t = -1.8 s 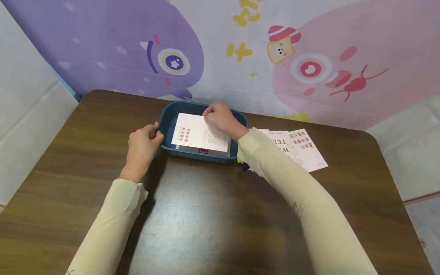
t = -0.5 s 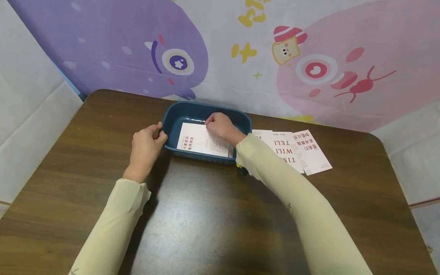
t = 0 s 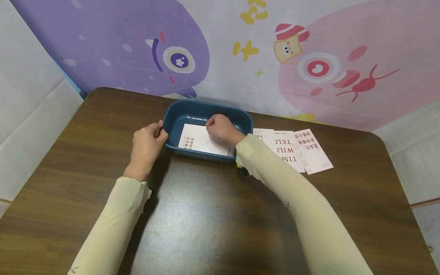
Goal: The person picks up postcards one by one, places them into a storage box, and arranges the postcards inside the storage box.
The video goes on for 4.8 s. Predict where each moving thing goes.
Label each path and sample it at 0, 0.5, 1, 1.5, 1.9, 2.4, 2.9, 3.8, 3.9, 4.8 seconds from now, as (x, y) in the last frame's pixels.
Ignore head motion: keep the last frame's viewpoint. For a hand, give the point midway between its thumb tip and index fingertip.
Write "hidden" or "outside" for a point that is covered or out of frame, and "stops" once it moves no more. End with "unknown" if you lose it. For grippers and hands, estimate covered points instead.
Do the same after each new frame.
right hand: (206, 128) (206, 130) (208, 132) (209, 131) (210, 126) (217, 123) (231, 120) (262, 122) (265, 124) (295, 132)

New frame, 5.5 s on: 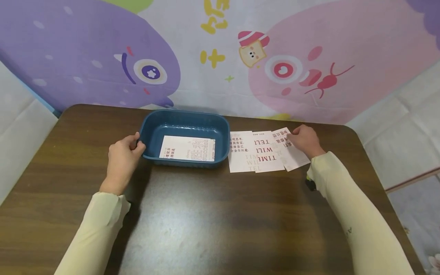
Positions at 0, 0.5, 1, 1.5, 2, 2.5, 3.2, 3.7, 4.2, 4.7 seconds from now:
white postcard with large red Chinese characters: (290, 149) (290, 150) (289, 150) (289, 149) (289, 147) (285, 145) (291, 146) (288, 143) (281, 142) (274, 141)
right hand: (286, 135) (289, 139) (284, 141) (284, 142) (284, 139) (290, 134) (284, 130) (275, 127) (266, 126) (259, 124)

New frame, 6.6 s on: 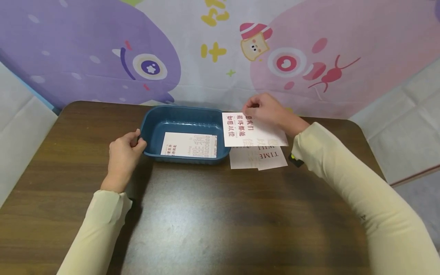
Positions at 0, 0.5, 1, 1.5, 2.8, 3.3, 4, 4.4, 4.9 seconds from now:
white postcard with large red Chinese characters: (254, 129) (248, 127) (245, 127) (240, 126) (226, 126) (218, 126) (208, 128) (202, 130) (197, 130)
right hand: (241, 114) (235, 111) (231, 110) (227, 109) (214, 109) (207, 110) (199, 112) (193, 113) (189, 114)

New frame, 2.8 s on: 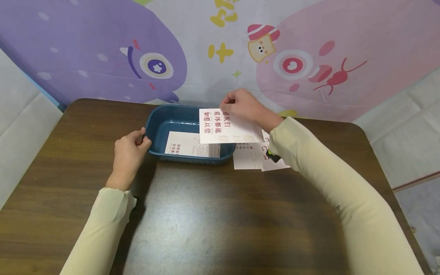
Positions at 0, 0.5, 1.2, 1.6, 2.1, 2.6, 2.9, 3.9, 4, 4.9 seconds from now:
white postcard with large red Chinese characters: (230, 126) (223, 127) (212, 128) (207, 130) (201, 130) (197, 132) (196, 133) (189, 139) (189, 140) (189, 144)
right hand: (219, 110) (212, 110) (203, 111) (198, 113) (194, 114) (191, 116) (190, 117) (184, 122) (184, 124) (184, 130)

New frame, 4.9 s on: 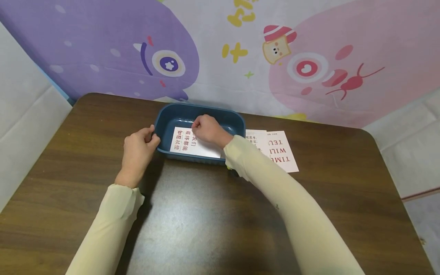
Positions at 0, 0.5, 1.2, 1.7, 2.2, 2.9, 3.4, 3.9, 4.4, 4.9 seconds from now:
right hand: (192, 129) (194, 134) (193, 134) (195, 130) (204, 125) (221, 122) (231, 121) (243, 120) (254, 123) (266, 127)

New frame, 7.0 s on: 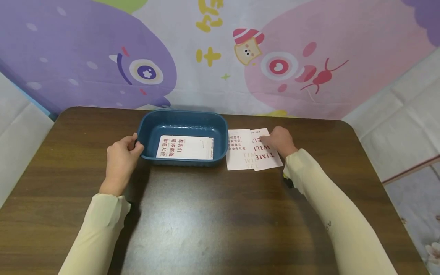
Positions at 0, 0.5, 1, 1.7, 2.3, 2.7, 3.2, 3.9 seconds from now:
TIME WILL TELL postcard: (265, 149) (264, 149) (271, 146) (282, 140) (274, 139) (268, 139) (259, 134) (253, 131)
right hand: (262, 141) (263, 138) (274, 132) (281, 124) (263, 119) (253, 120) (244, 116) (237, 114)

